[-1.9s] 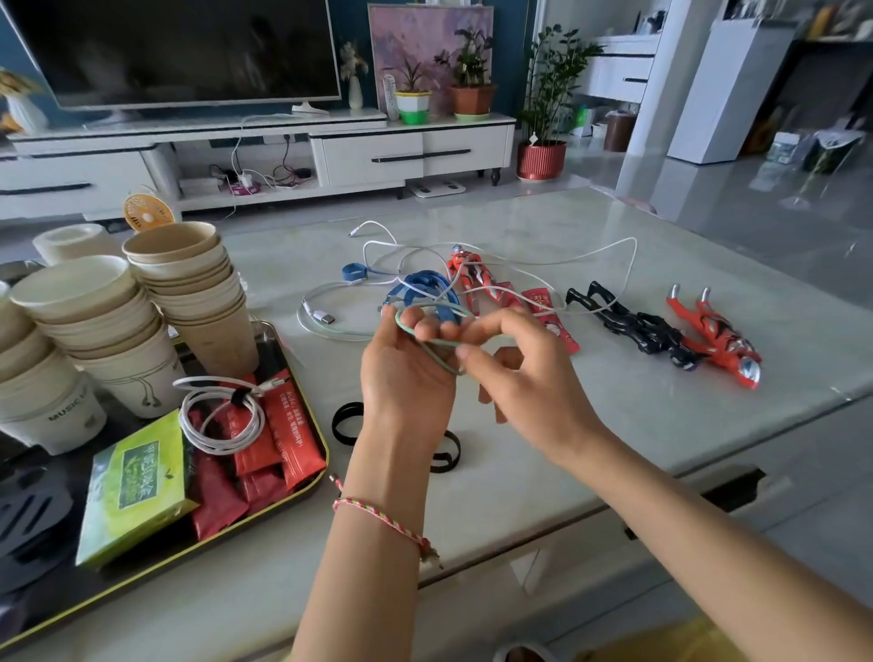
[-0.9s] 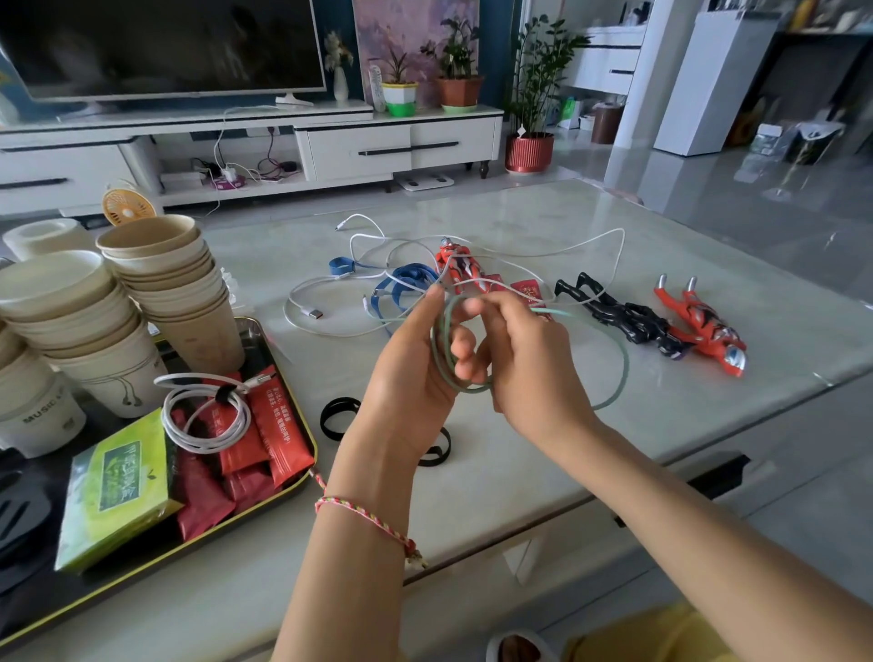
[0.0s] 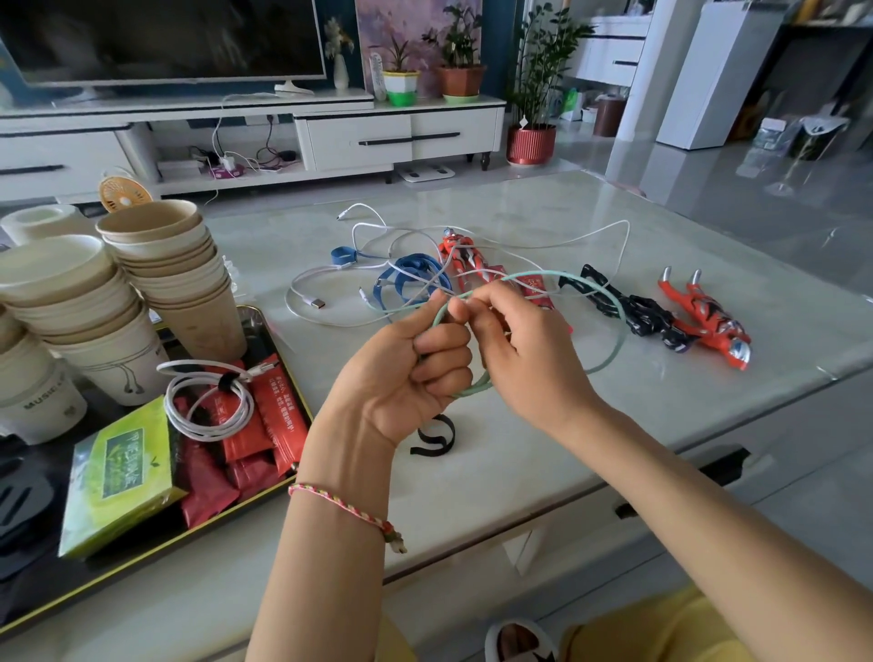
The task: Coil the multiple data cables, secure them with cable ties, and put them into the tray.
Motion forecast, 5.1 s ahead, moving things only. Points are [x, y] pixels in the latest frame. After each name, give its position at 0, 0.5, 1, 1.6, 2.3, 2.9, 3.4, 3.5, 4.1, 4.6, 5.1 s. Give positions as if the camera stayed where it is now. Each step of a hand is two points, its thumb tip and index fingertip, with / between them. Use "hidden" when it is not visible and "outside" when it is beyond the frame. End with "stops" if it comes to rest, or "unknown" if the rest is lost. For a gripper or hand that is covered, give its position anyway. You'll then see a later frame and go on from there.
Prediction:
mint green data cable: [477, 341] [418, 321] [478, 343] [409, 341] [455, 343] [439, 337] [440, 312] [458, 325] [460, 386] [486, 412] [473, 375]
left hand: [444, 293]/[454, 310] [353, 285]/[338, 305] [466, 327]/[497, 345] [378, 286]/[387, 291] [415, 278]/[452, 289] [421, 288]/[470, 303] [386, 277]/[375, 297] [407, 281]/[394, 304] [450, 301]/[491, 345] [457, 299]/[451, 349] [451, 301]/[466, 367]
right hand: [466, 298]/[463, 321] [489, 327]/[510, 363] [494, 296]/[522, 324] [455, 383]/[425, 358] [489, 313]/[503, 335] [448, 331]/[421, 294] [478, 378]/[446, 368] [502, 373]/[490, 382] [468, 363]/[468, 365] [479, 322]/[447, 346] [481, 314]/[465, 346]

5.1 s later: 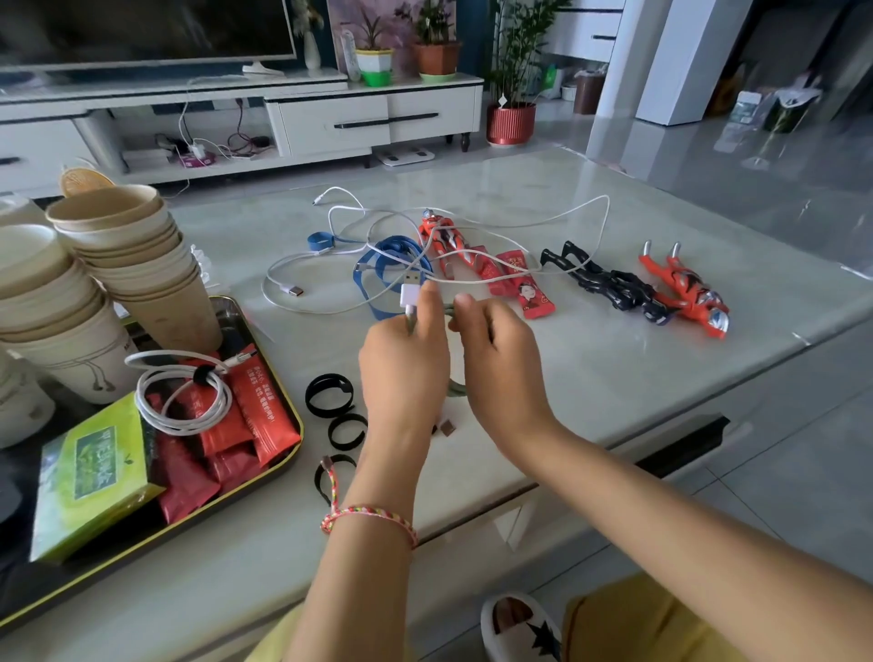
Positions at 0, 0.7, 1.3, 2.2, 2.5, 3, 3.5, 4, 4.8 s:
mint green data cable: [454, 355] [477, 336] [521, 396] [467, 344] [465, 352] [436, 386] [336, 372] [332, 367] [444, 382]
black cable tie: [330, 472] [330, 472] [330, 472] [330, 472] [330, 472] [330, 472] [330, 472] [326, 464] [413, 322]
left hand: [429, 280]/[447, 347] [423, 291]/[484, 322] [489, 319]/[500, 289] [429, 306]/[475, 326] [429, 302]/[466, 329] [427, 300]/[445, 349] [294, 303]/[324, 346] [277, 307]/[313, 350] [394, 313]/[419, 335]
right hand: [460, 293]/[445, 326] [486, 280]/[473, 307] [481, 282]/[465, 328] [485, 280]/[483, 320] [481, 292]/[476, 337] [436, 286]/[433, 329] [356, 427]/[338, 422] [350, 438]/[356, 454] [436, 291]/[425, 287]

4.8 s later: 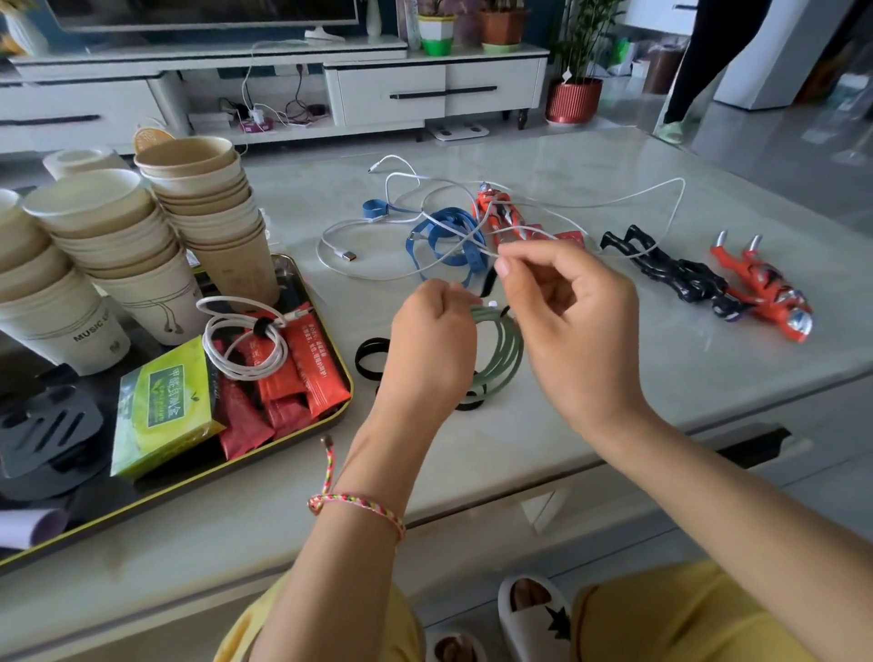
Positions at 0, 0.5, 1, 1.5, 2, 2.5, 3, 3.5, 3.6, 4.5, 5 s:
mint green data cable: [498, 355] [509, 359] [525, 373] [485, 369] [492, 380] [501, 387] [510, 380] [527, 381] [530, 382] [509, 392] [489, 397]
black cable tie: [488, 283] [510, 282] [512, 292] [484, 318] [498, 348] [512, 343] [518, 335] [527, 355] [531, 359] [505, 334] [471, 342]
left hand: [453, 281]/[477, 305] [461, 277]/[488, 287] [492, 277]/[512, 298] [450, 288]/[478, 292] [467, 306]/[496, 290] [490, 308]/[514, 294] [499, 296]/[516, 270] [511, 305]/[527, 279] [516, 307]/[529, 282] [478, 334]/[510, 332] [472, 339]/[486, 338]
right hand: [502, 259]/[491, 255] [525, 256]/[507, 246] [517, 263]/[499, 259] [486, 298]/[467, 321] [490, 358]/[476, 327] [494, 363]/[510, 329] [504, 370]/[481, 327] [517, 328]/[509, 343] [521, 332]/[515, 347] [493, 292]/[516, 287] [491, 335]/[491, 334]

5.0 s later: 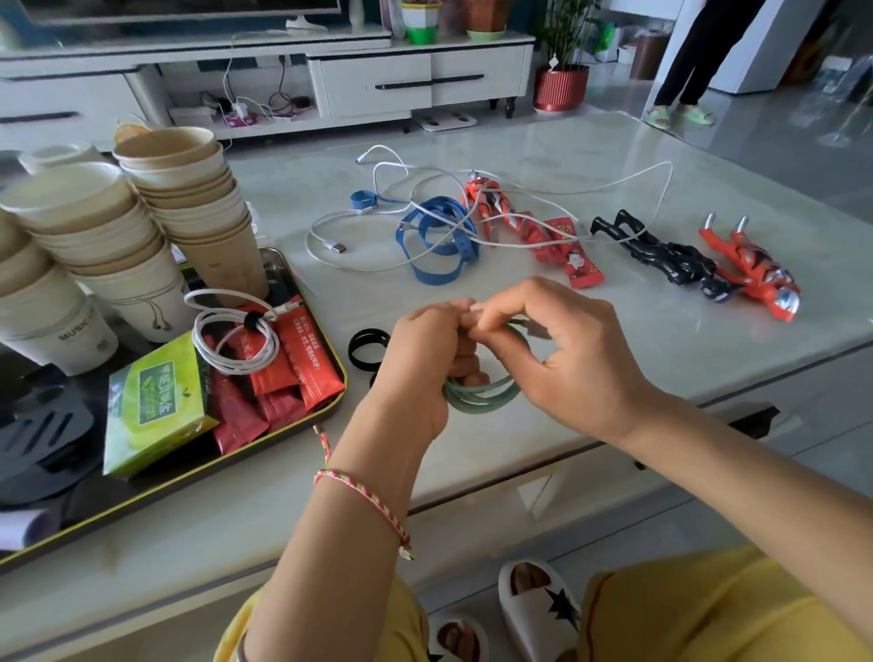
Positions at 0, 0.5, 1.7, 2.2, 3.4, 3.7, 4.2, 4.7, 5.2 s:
mint green data cable: [483, 382] [454, 366] [249, 379] [223, 368] stops
black cable tie: [464, 328] [444, 305] hidden [232, 334] stops
white data cable: [346, 236] [346, 236] [346, 236] [346, 236] [378, 234] [441, 284] [476, 274] [479, 302] [461, 298]
left hand: [465, 326]/[478, 323] [414, 304]/[445, 286] [190, 319]/[208, 292] [333, 275]/[352, 254] [350, 269]/[370, 279] [336, 229]/[367, 230] [361, 206]/[404, 218] [441, 244]/[465, 291] [373, 194]/[400, 206]
right hand: [483, 320]/[483, 319] [446, 308]/[430, 292] [229, 322]/[239, 321] [459, 277]/[440, 274] [392, 226]/[386, 233] [478, 281]/[477, 286] [568, 279]/[563, 283] [543, 246]/[541, 256] [553, 260]/[551, 275]

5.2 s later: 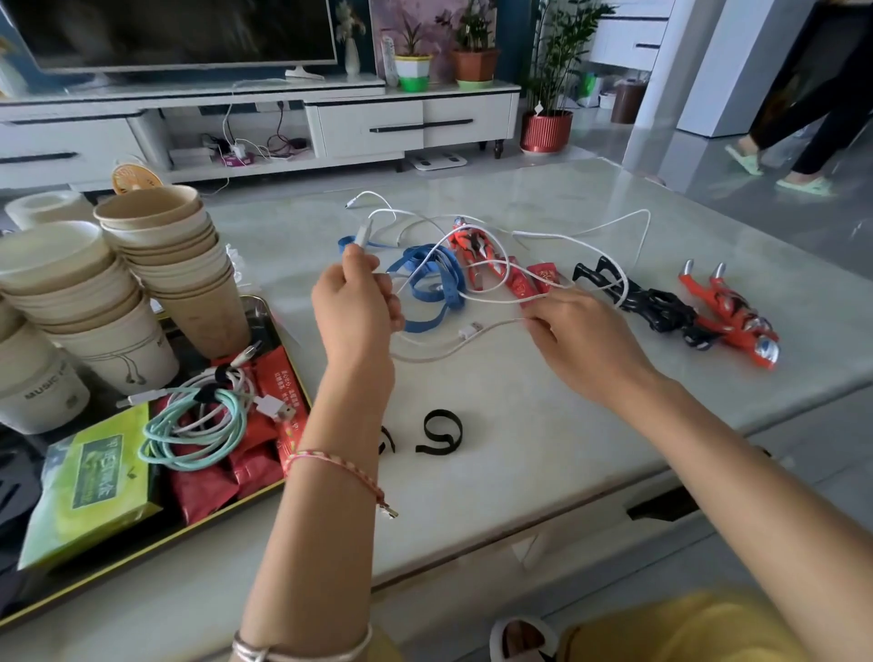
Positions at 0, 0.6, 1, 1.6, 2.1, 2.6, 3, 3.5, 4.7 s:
white data cable: [443, 348] [467, 328] [445, 313] [445, 335] [480, 375] [473, 364] [449, 291] [433, 294] [522, 370]
left hand: [353, 251]/[379, 263] [466, 308]/[480, 301] [441, 288]/[462, 286] [388, 246]/[387, 254] [462, 325]/[482, 339] [439, 269]/[456, 272] [381, 219]/[365, 219] unknown
right hand: [534, 311]/[533, 325] [529, 289]/[553, 324] [461, 334]/[431, 280] [500, 384]/[494, 401] [530, 299]/[526, 324] [478, 334]/[455, 314] [524, 309]/[514, 317] [569, 340]/[563, 371] [580, 244]/[562, 293]

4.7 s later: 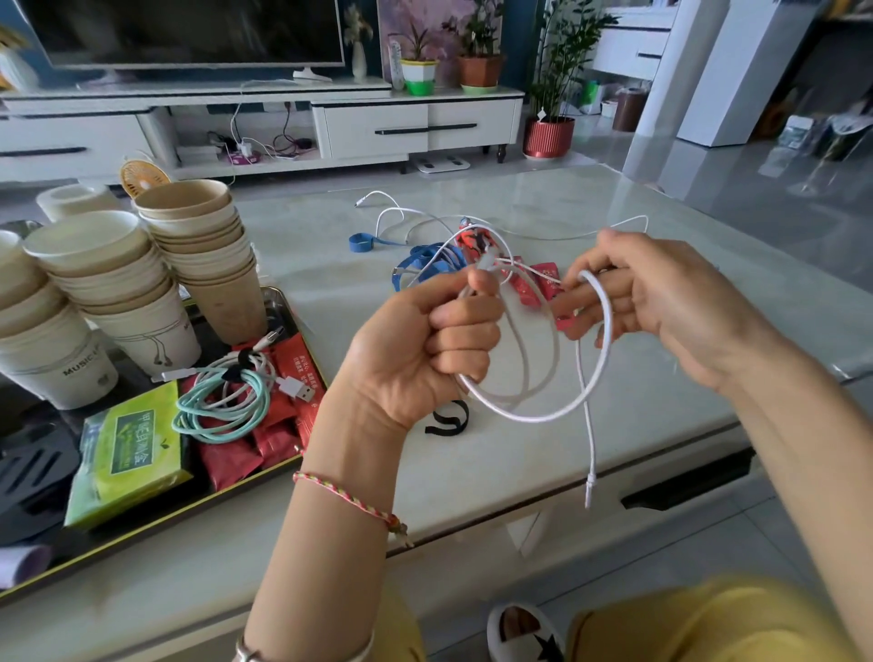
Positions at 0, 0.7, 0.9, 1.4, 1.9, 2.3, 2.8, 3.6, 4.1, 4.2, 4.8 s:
white data cable: [529, 348] [528, 389] [541, 384] [537, 337] [509, 333] [502, 312] [463, 345] [508, 372] [503, 389] [499, 371] [502, 369]
left hand: [487, 300]/[486, 300] [501, 315]/[500, 325] [518, 328]/[517, 337] [533, 336]/[541, 367] [479, 339]/[497, 370] [492, 304]/[514, 335] [446, 290]/[462, 311] [480, 294]/[479, 315] [478, 302]/[480, 344] [468, 297]/[470, 344] [464, 307]/[492, 332]
right hand: [581, 240]/[564, 284] [570, 327]/[542, 332] [592, 278]/[559, 288] [628, 232]/[613, 237] [605, 236]/[591, 240] [548, 265]/[524, 261] [456, 343]/[432, 335] [525, 330]/[504, 341] [476, 321]/[467, 333] [476, 347]/[470, 344] [492, 319]/[480, 314]

